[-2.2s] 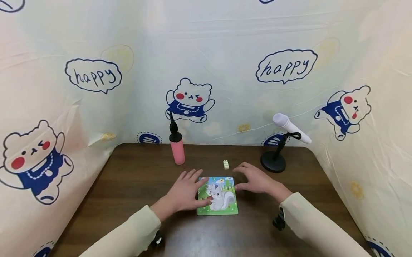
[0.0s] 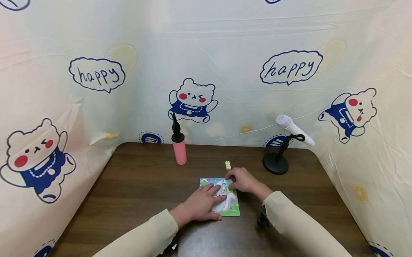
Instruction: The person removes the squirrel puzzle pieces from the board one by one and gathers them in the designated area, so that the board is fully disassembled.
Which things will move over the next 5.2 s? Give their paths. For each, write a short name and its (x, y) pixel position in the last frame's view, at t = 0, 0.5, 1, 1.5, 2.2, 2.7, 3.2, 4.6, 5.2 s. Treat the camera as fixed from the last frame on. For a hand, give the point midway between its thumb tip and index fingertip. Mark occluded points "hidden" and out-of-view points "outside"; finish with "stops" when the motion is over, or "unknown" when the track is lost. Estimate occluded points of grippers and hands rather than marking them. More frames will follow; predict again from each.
green and blue corner puzzle piece: (230, 183) (232, 182) (266, 184) (280, 185) (281, 187) stops
left hand: (219, 207) (220, 208) (214, 202) (210, 204) stops
right hand: (221, 184) (228, 177) (260, 179) (274, 182) (275, 183) (257, 177) (222, 180) (215, 186) (214, 187)

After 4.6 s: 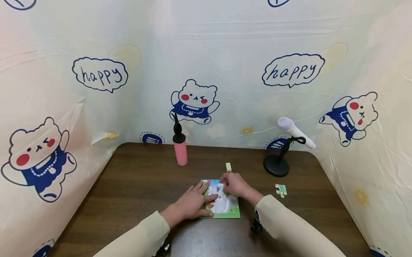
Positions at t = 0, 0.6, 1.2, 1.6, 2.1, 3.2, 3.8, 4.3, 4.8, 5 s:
blue sky edge puzzle piece: (218, 183) (218, 184) (218, 184) (218, 183) (246, 180) (264, 188) stops
right hand: (216, 187) (215, 188) (215, 186) (216, 181) (243, 178) (261, 186) (260, 184) (221, 182) (204, 187) (204, 188)

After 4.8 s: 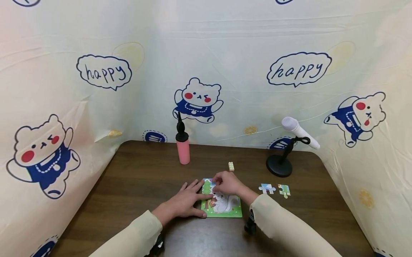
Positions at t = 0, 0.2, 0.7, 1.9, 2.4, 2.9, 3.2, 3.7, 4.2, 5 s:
green tree corner puzzle piece: (208, 184) (208, 185) (208, 184) (238, 181) (250, 186) stops
right hand: (207, 187) (206, 187) (207, 184) (235, 178) (247, 182) (246, 184) (247, 184) (240, 182) (226, 196) (224, 194)

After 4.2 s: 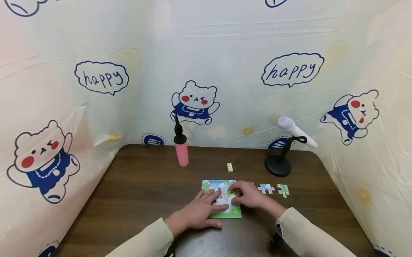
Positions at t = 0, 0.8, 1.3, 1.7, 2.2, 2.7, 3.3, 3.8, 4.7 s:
squirrel tail edge puzzle piece: (232, 198) (232, 197) (233, 197) (233, 196) (260, 197) (286, 204) (288, 206) (287, 206) hidden
right hand: (224, 196) (223, 194) (225, 194) (227, 193) (257, 194) (281, 203) (283, 205) (283, 204) (226, 192)

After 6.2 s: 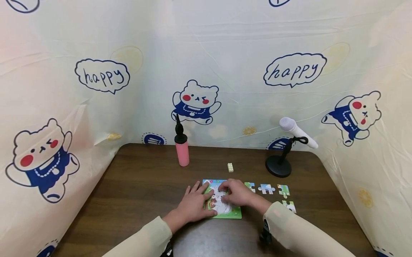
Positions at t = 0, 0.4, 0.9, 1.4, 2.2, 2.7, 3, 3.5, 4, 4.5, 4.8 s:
white squirrel center puzzle piece: (221, 197) (221, 196) (221, 196) (225, 195) (268, 204) (272, 206) stops
right hand: (214, 196) (214, 195) (215, 194) (220, 187) (262, 197) (264, 199) (263, 200) (260, 195) (221, 192) (205, 197) (205, 197)

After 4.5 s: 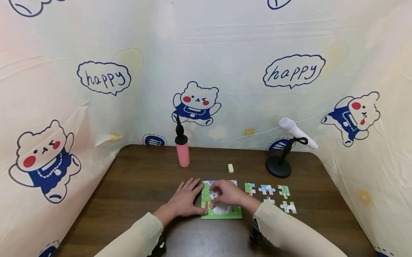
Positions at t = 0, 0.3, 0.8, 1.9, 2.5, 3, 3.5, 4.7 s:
green and brown edge puzzle piece: (208, 198) (208, 198) (209, 197) (217, 193) (249, 200) (253, 204) (253, 205) hidden
right hand: (205, 198) (205, 198) (205, 196) (219, 191) (245, 197) (250, 201) (249, 202) (224, 206)

